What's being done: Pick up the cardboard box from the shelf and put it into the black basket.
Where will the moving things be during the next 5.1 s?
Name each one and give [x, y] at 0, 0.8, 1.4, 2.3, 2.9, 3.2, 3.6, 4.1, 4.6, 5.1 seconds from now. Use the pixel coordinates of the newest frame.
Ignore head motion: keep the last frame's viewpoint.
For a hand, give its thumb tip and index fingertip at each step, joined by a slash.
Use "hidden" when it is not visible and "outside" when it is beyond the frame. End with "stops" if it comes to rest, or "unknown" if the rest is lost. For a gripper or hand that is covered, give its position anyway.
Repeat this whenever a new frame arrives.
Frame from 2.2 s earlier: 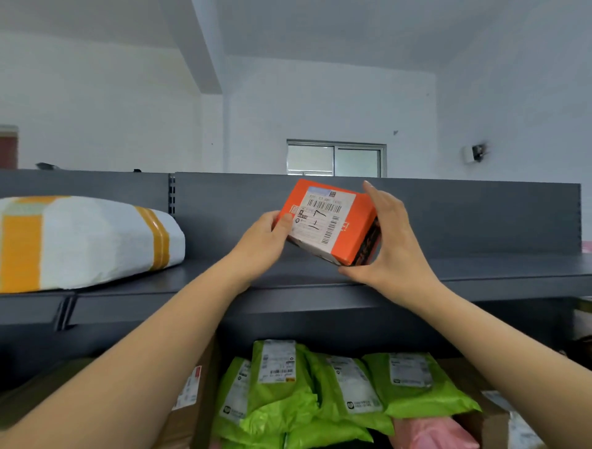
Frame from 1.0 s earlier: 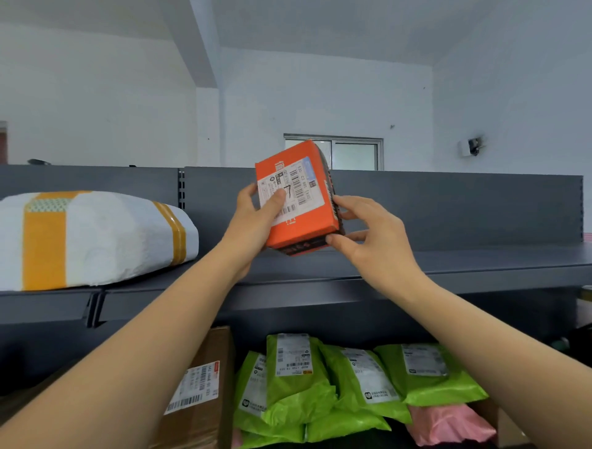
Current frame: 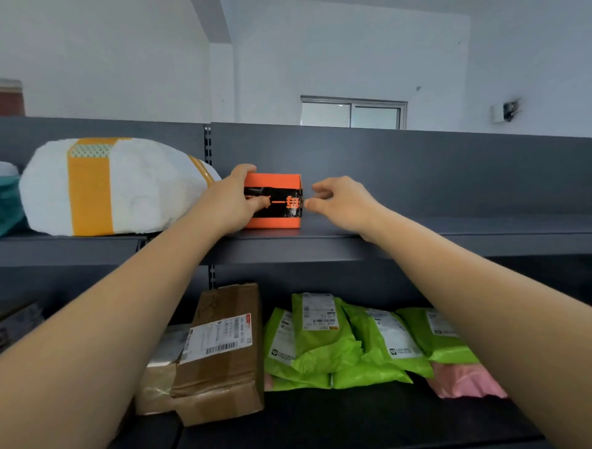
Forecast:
orange box with black tape: [272, 201] [264, 190] stops
flat brown box with folded label: [559, 376] [559, 376] [551, 362] [545, 356] [561, 361] stops
green mailer bag: [438, 334] [438, 334] [456, 332] [431, 319] [457, 322] [469, 325] [462, 338] [459, 334] [460, 337] [453, 340]
green mailer bag: [388, 339] [388, 339] [388, 339] [388, 339] [388, 339] [388, 339] [388, 339] [460, 347] [434, 341] [435, 308]
left hand: [268, 196]/[253, 164] [473, 348]/[479, 334] [510, 361]/[490, 319] [444, 351]/[436, 327] [460, 354]/[462, 323] [484, 382]/[460, 330] [469, 388]/[456, 355] [411, 339]/[396, 317] [386, 329]/[382, 321] [391, 324]/[377, 307]
right hand: [304, 200]/[311, 184] [555, 285]/[541, 276] [582, 394]/outside [525, 373]/[525, 339] [493, 324]/[488, 316] [508, 345]/[510, 313] [479, 351]/[468, 335] [464, 375]/[450, 333] [478, 375]/[455, 345] [467, 358]/[460, 326]

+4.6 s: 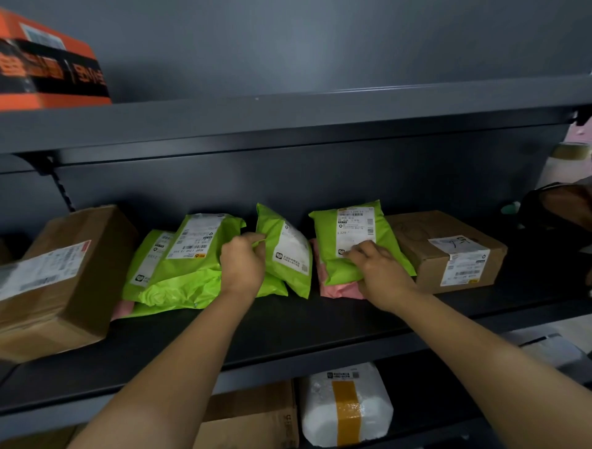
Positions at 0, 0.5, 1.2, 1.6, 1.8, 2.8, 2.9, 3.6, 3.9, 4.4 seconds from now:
green mailer bag: [284, 250] [296, 212] [376, 213] [360, 224] [378, 220] stops
green mailer bag: [192, 257] [192, 257] [192, 257] [192, 257] [192, 257] [216, 236] [241, 216] [280, 242] [282, 240] [285, 245]
green mailer bag: [148, 262] [148, 262] [148, 262] [148, 262] [148, 262] [160, 260] stops
green mailer bag: [270, 286] [270, 286] [270, 286] [270, 286] [270, 286] [270, 286] [270, 286] [243, 266] [237, 267] [247, 269]
long brown box with white label: [60, 280] [60, 280] [60, 280] [60, 280] [60, 280] [60, 280] [60, 280] [60, 280] [60, 280] [81, 278]
left hand: [259, 241]/[261, 232] [263, 234]/[250, 217] [359, 224]/[346, 205] [333, 229]/[317, 215] [266, 235]/[253, 219] [155, 272]/[161, 246] [168, 275]/[170, 248] [235, 294]/[238, 264] [215, 283]/[216, 268] [76, 283]/[45, 256]
right hand: [358, 277]/[342, 250] [342, 263]/[348, 230] [397, 214]/[396, 190] [378, 212]/[378, 199] [324, 207]/[322, 183] [210, 255]/[217, 235] [237, 234]/[244, 217] [281, 281]/[266, 246] [249, 278]/[234, 237] [140, 306]/[151, 257]

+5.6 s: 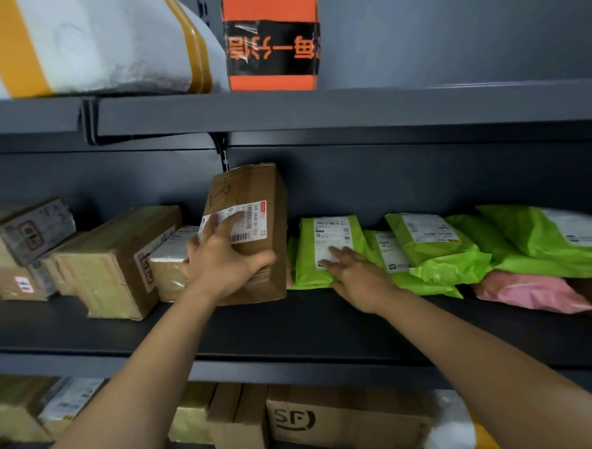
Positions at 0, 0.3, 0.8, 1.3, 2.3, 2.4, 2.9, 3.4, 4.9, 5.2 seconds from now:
long brown box with white label: [245, 231] [268, 224] [339, 234] [339, 238] [284, 237] [275, 233] [246, 246] [252, 251] stops
taped cardboard box with red-bordered sticker: [122, 261] [122, 261] [122, 261] [122, 261] [122, 261] [122, 261] [140, 259] [135, 259] [105, 262] [71, 285]
left hand: [276, 253]/[240, 211] [300, 244]/[261, 200] [323, 256]/[292, 231] [338, 270]/[312, 235] [256, 273]/[260, 263] [239, 272]/[251, 268] [129, 259]/[116, 227] [113, 261]/[103, 234] [28, 260]/[17, 244] outside
right hand: [334, 280]/[321, 255] [328, 242]/[332, 219] [366, 248]/[368, 223] [369, 257]/[365, 243] [241, 285]/[286, 237] [225, 282]/[278, 235] [184, 299]/[233, 246] [138, 277]/[163, 234] [148, 269]/[167, 238] [54, 287]/[94, 269]

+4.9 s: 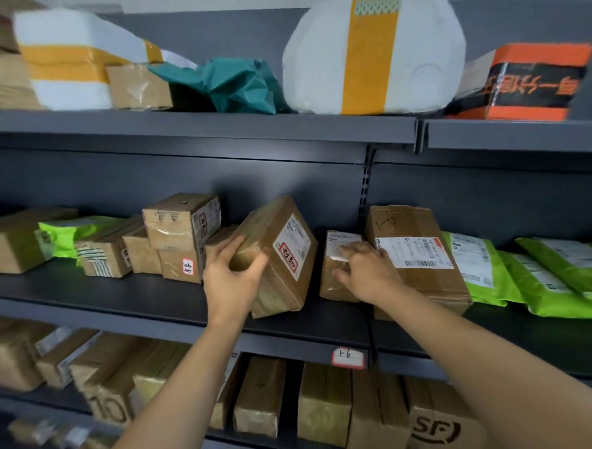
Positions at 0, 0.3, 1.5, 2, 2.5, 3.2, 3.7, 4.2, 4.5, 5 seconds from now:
taped cardboard box with red-bordered sticker: [273, 257] [260, 275] outside hidden hidden hidden hidden hidden hidden hidden
left hand: [266, 247]/[244, 233] [222, 278]/[207, 270] outside unknown
right hand: [334, 266]/[340, 240] [302, 271]/[310, 261] outside unknown

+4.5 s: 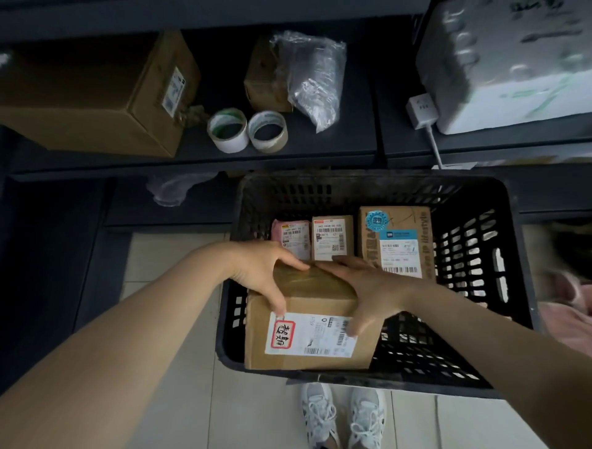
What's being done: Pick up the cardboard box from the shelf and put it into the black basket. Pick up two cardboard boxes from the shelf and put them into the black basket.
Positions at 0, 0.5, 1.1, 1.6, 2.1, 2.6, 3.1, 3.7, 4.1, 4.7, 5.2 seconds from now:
taped cardboard box with red-bordered sticker: [313, 319] [310, 322] [300, 317] [307, 317] [311, 320] [312, 314] [286, 354] hidden hidden hidden hidden
small box with blue-bordered sticker: [332, 238] [332, 238] [332, 238] [336, 240] [348, 247] [344, 246] [339, 282] hidden hidden hidden hidden
left hand: [288, 314]/[312, 263] [274, 286]/[281, 278] [265, 277]/[275, 276] [303, 282]/[307, 273] [328, 293]/[310, 289] [294, 290]/[309, 266] [140, 293]/[149, 263] unknown
right hand: [350, 335]/[312, 259] [326, 308]/[327, 283] [298, 303]/[308, 287] [319, 269]/[298, 268] [337, 270]/[318, 251] [342, 276]/[338, 245] [290, 240]/[275, 201] unknown

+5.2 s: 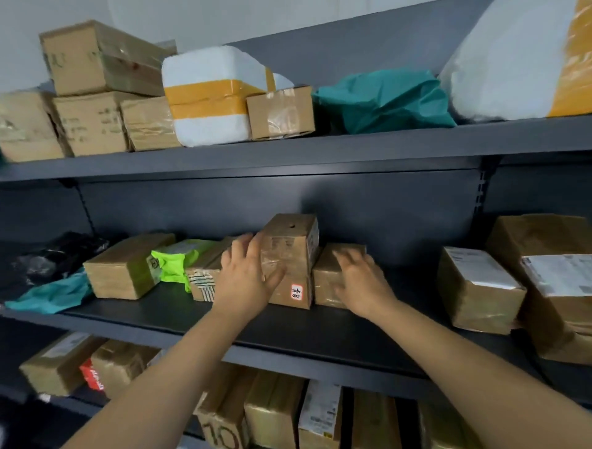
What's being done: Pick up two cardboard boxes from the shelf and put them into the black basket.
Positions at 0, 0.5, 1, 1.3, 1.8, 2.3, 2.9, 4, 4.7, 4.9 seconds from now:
small cardboard box with red-bordered sticker on label: [290, 241] [290, 236] [303, 218] [318, 216] [349, 235] [360, 281] [358, 276] [247, 234] [265, 231] [258, 230]
small taped box with white label: [338, 273] [348, 273] [401, 274] [392, 278] [407, 283] [417, 282] [425, 284] stops
small brown box with red sticker on its end: [291, 290] [291, 290] [291, 290] [291, 290] [291, 290] [291, 290] [291, 290] [314, 272] [336, 271] [335, 273]
left hand: [283, 264]/[259, 229] [310, 251]/[282, 223] [303, 221]/[277, 209] [315, 218]/[291, 206] [345, 226]/[326, 226] [353, 266]/[338, 274] [349, 271]/[343, 272] [232, 240]/[228, 235] [250, 237]/[246, 230] [246, 235]/[242, 230]
right hand: [331, 282]/[334, 243] [312, 286]/[327, 263] [354, 303]/[346, 283] [356, 308]/[370, 264] [378, 281]/[402, 262] [394, 300]/[411, 279] [380, 288]/[362, 249] [296, 280]/[327, 264] [305, 288]/[328, 240] [305, 279]/[329, 236]

